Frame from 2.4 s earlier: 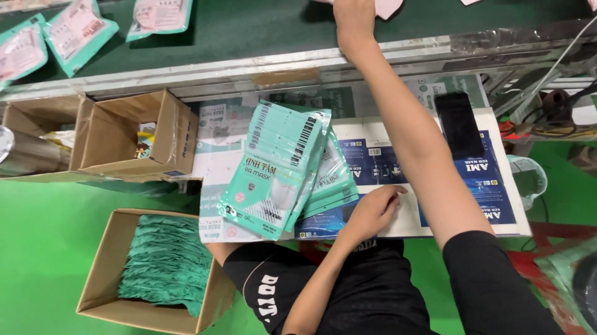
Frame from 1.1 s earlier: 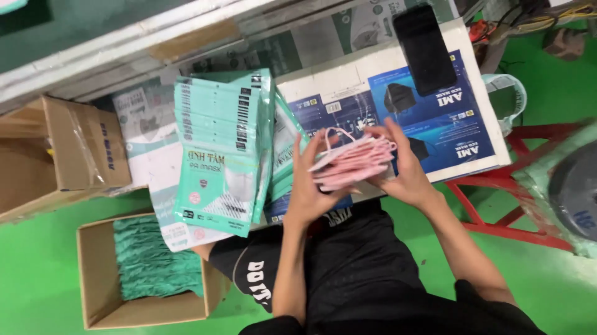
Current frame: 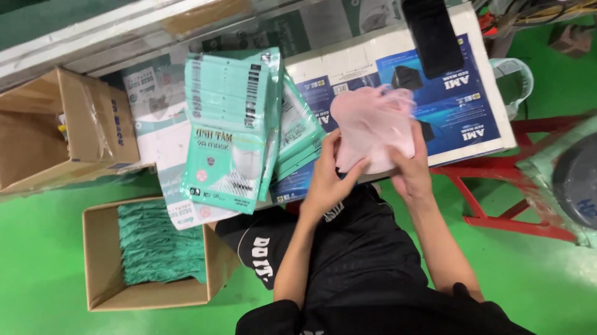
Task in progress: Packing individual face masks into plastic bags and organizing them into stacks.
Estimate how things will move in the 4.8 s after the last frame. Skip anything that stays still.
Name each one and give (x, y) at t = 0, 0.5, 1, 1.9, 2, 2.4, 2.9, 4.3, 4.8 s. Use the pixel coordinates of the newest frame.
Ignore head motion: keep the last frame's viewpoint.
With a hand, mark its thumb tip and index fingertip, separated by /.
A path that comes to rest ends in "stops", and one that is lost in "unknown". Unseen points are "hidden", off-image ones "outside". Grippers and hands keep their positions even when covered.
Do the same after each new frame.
stack of pink face masks: (373, 128) (399, 125) (357, 188) (408, 192) (410, 145) (378, 147) (336, 153) (313, 195) hidden
teal plastic mask bag: (298, 121) (298, 121) (296, 114) (317, 103) (308, 93) (317, 129) (287, 126) (326, 203) (327, 246)
left hand: (368, 162)/(346, 129) (291, 160)/(288, 141) (287, 153)/(286, 140) (309, 167)/(328, 137) (318, 161)/(331, 132) (365, 163)/(362, 140) (310, 165)/(296, 147) (328, 268)/(325, 257) (329, 278)/(330, 275)
right hand: (376, 149)/(386, 127) (395, 142)/(414, 116) (375, 199)/(368, 178) (389, 191)/(394, 156) (393, 174)/(415, 137) (385, 162)/(382, 137) (346, 156)/(344, 144) (343, 206)/(336, 190) (354, 262)/(349, 258)

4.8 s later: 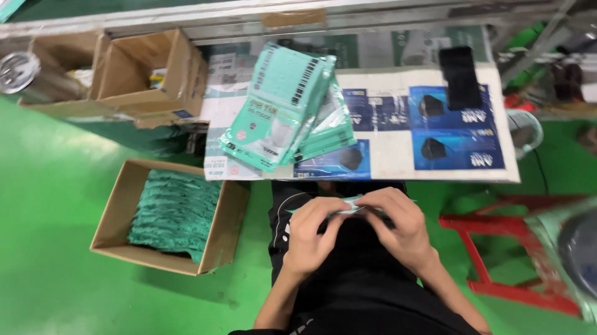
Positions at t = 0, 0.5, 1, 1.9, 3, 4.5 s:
stack of pink face masks: hidden hidden hidden (328, 42) outside hidden
teal plastic mask bag: (343, 207) (361, 217) (369, 197) (326, 41) outside hidden
stack of pink face masks: hidden hidden hidden outside outside (414, 78)
left hand: (342, 212)/(344, 205) (365, 227)/(370, 221) (351, 200)/(354, 194) (317, 21)/(309, 16) (366, 112)/(371, 104) (403, 112)/(399, 66)
right hand: (365, 211)/(362, 200) (391, 223)/(391, 216) (420, 198)/(414, 187) (443, 56)/(432, 44) outside (407, 129)/(421, 96)

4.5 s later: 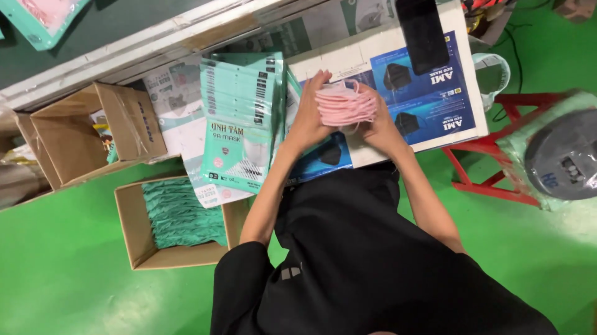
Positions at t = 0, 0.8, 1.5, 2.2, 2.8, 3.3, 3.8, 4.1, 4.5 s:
stack of pink face masks: (345, 105) (363, 102) (331, 211) (383, 110) (420, 115) (364, 105) (360, 120) (320, 134) (290, 128)
teal plastic mask bag: (293, 102) (292, 115) (328, 129) (263, 83) (268, 96) (251, 126) (239, 136) (248, 135) (259, 104)
left hand: (345, 126)/(328, 80) (283, 154)/(282, 135) (306, 168)/(314, 145) (296, 130)/(298, 100) (289, 120)/(284, 97) (284, 137)/(270, 118) (305, 143)/(295, 130) (303, 147)/(298, 137) (309, 158)/(313, 146)
right hand: (354, 130)/(361, 92) (360, 121)/(373, 95) (357, 187)/(327, 174) (371, 126)/(390, 87) (406, 135)/(438, 84) (363, 109)/(383, 84) (351, 128)/(366, 101) (346, 121)/(349, 97) (331, 124)/(340, 88)

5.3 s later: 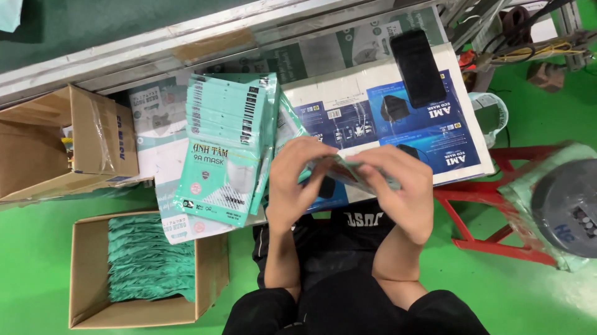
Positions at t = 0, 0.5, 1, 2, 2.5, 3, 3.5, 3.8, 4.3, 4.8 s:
stack of pink face masks: (343, 173) hidden hidden (216, 164) outside outside stops
teal plastic mask bag: (341, 171) (362, 178) (330, 170) (211, 158) outside outside stops
stack of pink face masks: hidden hidden hidden outside outside outside outside outside outside (321, 93)
left hand: (330, 164)/(333, 150) (343, 173)/(344, 160) (322, 179)/(329, 177) (216, 164)/(212, 162) (242, 125)/(228, 111) (360, 144)/(364, 134) (362, 147)/(369, 135) (362, 148)/(372, 132) (360, 142)/(367, 128) (315, 129)/(304, 106)
right hand: (361, 169)/(357, 154) (369, 171)/(365, 158) (360, 175)/(353, 161) (328, 154)/(325, 152) (295, 6)/outside outside outside outside outside (331, 147)/(323, 110)

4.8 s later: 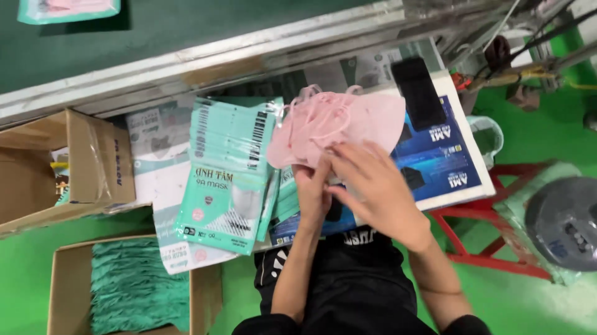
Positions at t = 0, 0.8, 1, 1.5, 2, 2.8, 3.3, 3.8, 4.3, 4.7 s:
stack of pink face masks: (336, 126) (381, 139) (388, 164) (380, 150) (389, 153) (416, 185) (387, 250) (436, 229) (420, 192) (396, 186)
teal plastic mask bag: (300, 162) (300, 162) (300, 162) (300, 162) (300, 162) (309, 153) (334, 142) (345, 132) (340, 150) (339, 140)
left hand: (325, 158)/(310, 133) (382, 170)/(375, 148) (380, 178)/(368, 133) (378, 178)/(358, 123) (385, 185)/(364, 131) (304, 189)/(305, 169) (339, 184)/(353, 163) (356, 179)/(375, 154) (392, 183)/(397, 159) (392, 183)/(397, 166)
right hand: (343, 179)/(339, 143) (386, 162)/(431, 115) (391, 170)/(435, 117) (371, 176)/(389, 138) (374, 178)/(386, 149) (416, 201)/(432, 179) (412, 249)/(390, 226) (425, 244)/(427, 202) (414, 199)/(426, 168) (402, 194)/(406, 170)

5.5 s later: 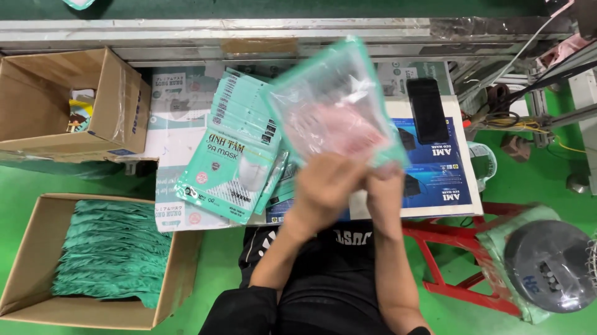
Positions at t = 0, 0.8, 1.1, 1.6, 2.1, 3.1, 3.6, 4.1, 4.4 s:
stack of pink face masks: (338, 130) (340, 145) (383, 190) hidden hidden (171, 115) outside outside outside
teal plastic mask bag: (334, 110) (321, 156) (357, 186) (349, 181) (331, 170) (203, 122) (177, 5) outside outside
left hand: (361, 179)/(364, 159) (341, 190)/(351, 161) (326, 181)/(332, 168) (313, 182)/(317, 176) (290, 182)/(292, 175) (220, 158)/(212, 158) (375, 173)/(380, 166) (416, 301)/(420, 301) (411, 265)/(422, 268)
right hand: (362, 167)/(368, 148) (353, 179)/(355, 165) (347, 186)/(348, 168) (337, 178)/(337, 169) (333, 164)/(334, 155) (325, 172)/(332, 135) outside outside outside

